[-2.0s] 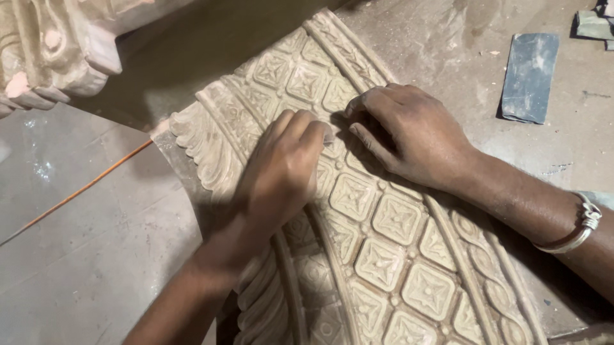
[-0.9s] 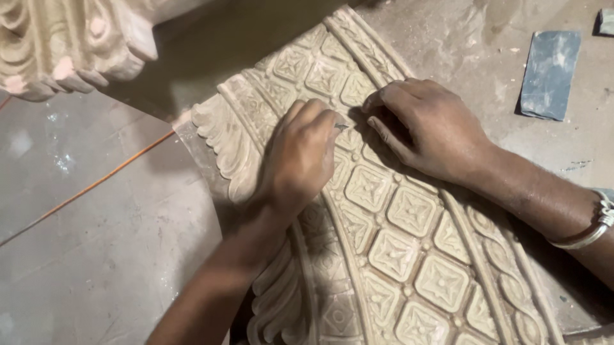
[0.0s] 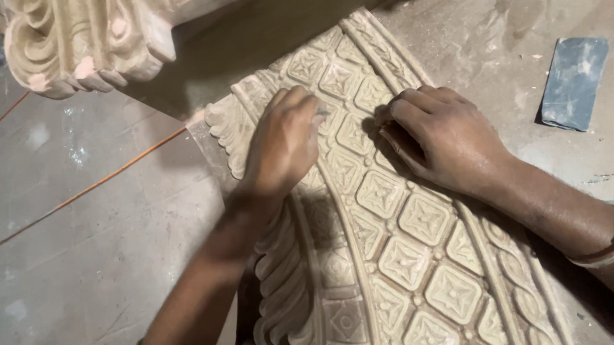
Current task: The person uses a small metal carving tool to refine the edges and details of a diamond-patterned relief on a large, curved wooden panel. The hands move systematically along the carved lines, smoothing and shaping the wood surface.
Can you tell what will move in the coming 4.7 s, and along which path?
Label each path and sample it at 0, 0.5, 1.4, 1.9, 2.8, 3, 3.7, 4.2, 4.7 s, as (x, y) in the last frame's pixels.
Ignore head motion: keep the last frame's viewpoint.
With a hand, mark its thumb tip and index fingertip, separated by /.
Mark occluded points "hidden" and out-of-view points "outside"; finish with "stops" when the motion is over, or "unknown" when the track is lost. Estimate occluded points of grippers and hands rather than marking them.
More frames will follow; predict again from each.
small folded gray sandpaper piece: (321, 113) (323, 113) (309, 110) (304, 100) (324, 109) (330, 110) (330, 100) (383, 33) (422, 45)
left hand: (310, 122)/(317, 116) (301, 121)/(312, 113) (309, 120)/(312, 108) (293, 112)/(298, 98) (306, 109)/(315, 93) (303, 119)/(317, 102) (321, 105)/(325, 92) (345, 51)/outside (337, 50)/(324, 13)
right hand: (386, 139)/(392, 124) (390, 146)/(392, 123) (370, 149)/(382, 134) (374, 151)/(378, 135) (374, 151)/(380, 129) (373, 150)/(380, 130) (373, 145)/(383, 127) (380, 76)/(361, 36) (430, 63)/(412, 42)

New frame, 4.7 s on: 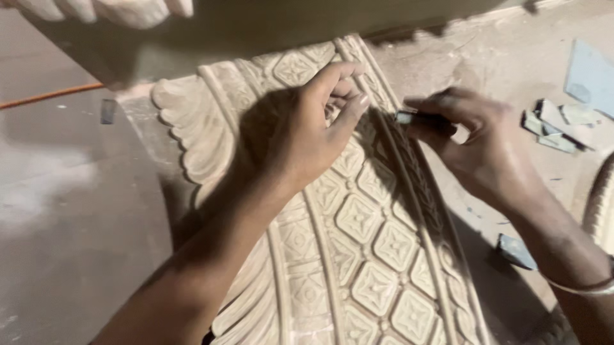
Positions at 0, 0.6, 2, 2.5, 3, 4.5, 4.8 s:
small folded gray sandpaper piece: (414, 119) (374, 143) (354, 117) (359, 112) hidden hidden hidden
left hand: (365, 99)/(363, 66) (346, 106)/(344, 92) (352, 99)/(350, 76) (343, 91)/(341, 64) (342, 94)/(341, 70) (310, 72)/(300, 43) (305, 71)/(297, 40)
right hand: (417, 133)/(408, 115) (396, 165)/(389, 141) (359, 133)/(355, 121) (372, 117)/(372, 107) (379, 97)/(375, 93) (340, 95)/(330, 90) (341, 79)/(340, 74)

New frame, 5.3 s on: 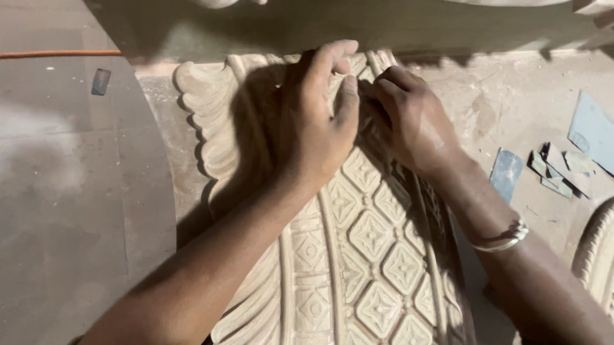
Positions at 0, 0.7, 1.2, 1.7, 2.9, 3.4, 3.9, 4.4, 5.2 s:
small folded gray sandpaper piece: hidden hidden hidden (405, 64) (394, 75) hidden hidden hidden (350, 64)
left hand: (352, 75)/(355, 40) (344, 64)/(344, 31) (333, 74)/(334, 45) (373, 73)/(375, 50) (362, 82)/(364, 68) (362, 84)/(349, 67) (337, 56)/(337, 48) (325, 62)/(322, 43) (321, 61)/(314, 36)
right hand: (365, 108)/(367, 97) (378, 81)/(372, 57) (355, 101)/(359, 93) (396, 77)/(403, 44) (395, 94)/(397, 82) (395, 92)/(388, 67) (403, 70)/(392, 60) (361, 72)/(362, 54) (352, 79)/(346, 61)

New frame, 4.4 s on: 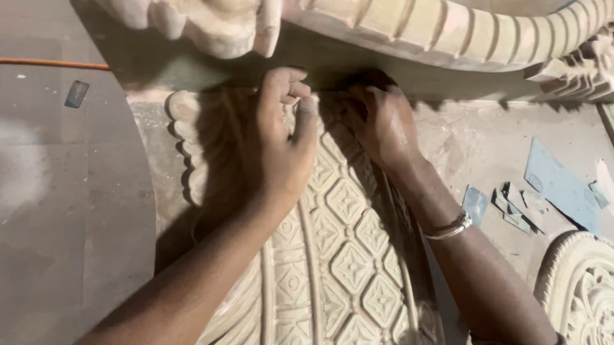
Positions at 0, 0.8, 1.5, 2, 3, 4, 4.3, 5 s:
left hand: (310, 100)/(309, 84) (307, 99)/(301, 77) (325, 103)/(321, 81) (320, 100)/(323, 75) (309, 91)/(302, 64) (301, 90)/(296, 65) (297, 87)/(290, 67) (268, 89)/(258, 64)
right hand: (343, 109)/(345, 92) (334, 115)/(329, 98) (341, 117)/(330, 102) (373, 87)/(348, 99) (336, 115)/(327, 91) (328, 100)/(324, 88) (339, 105)/(326, 91) (306, 140)/(300, 125)

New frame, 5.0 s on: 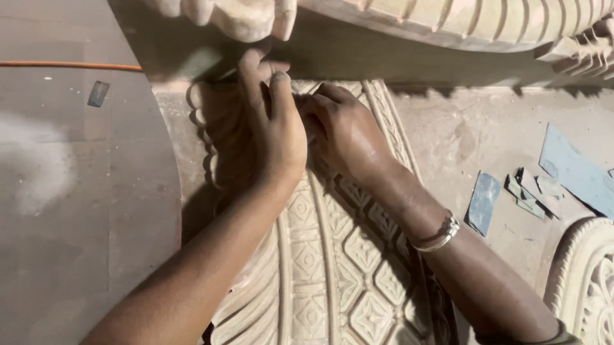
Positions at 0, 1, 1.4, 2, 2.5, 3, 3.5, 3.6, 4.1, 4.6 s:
small folded gray sandpaper piece: hidden hidden (438, 280) outside outside outside outside outside hidden hidden
left hand: (275, 77)/(264, 53) (289, 89)/(275, 64) (357, 178)/(339, 123) outside outside outside outside outside outside outside
right hand: (315, 127)/(308, 113) (313, 139)/(308, 137) (437, 298)/(437, 275) outside outside outside outside outside outside outside

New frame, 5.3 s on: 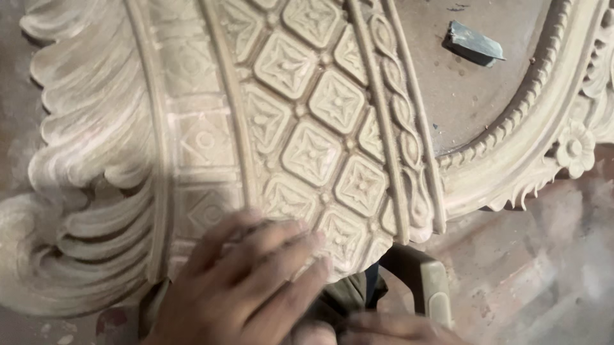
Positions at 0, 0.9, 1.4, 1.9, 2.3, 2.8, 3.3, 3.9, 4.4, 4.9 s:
small folded gray sandpaper piece: hidden hidden (400, 228) (393, 230) (372, 241) (346, 254) (321, 267) (309, 296) (332, 279) (328, 272)
left hand: (330, 314)/(323, 263) (365, 263)/(365, 253) (402, 228)/(399, 228) (394, 230)/(396, 228) (348, 326)/(350, 317) outside (294, 270)/(286, 228) (275, 267)/(275, 220) (276, 264)/(282, 225) (265, 266)/(275, 226)
right hand: (377, 304)/(366, 282) (410, 191)/(416, 168) (419, 184)/(418, 164) (424, 173)/(423, 158) (476, 275)/(481, 257) (384, 319)/(385, 298) (340, 274)/(326, 256) (338, 285)/(316, 274) (328, 290)/(333, 263) (343, 269)/(342, 255)

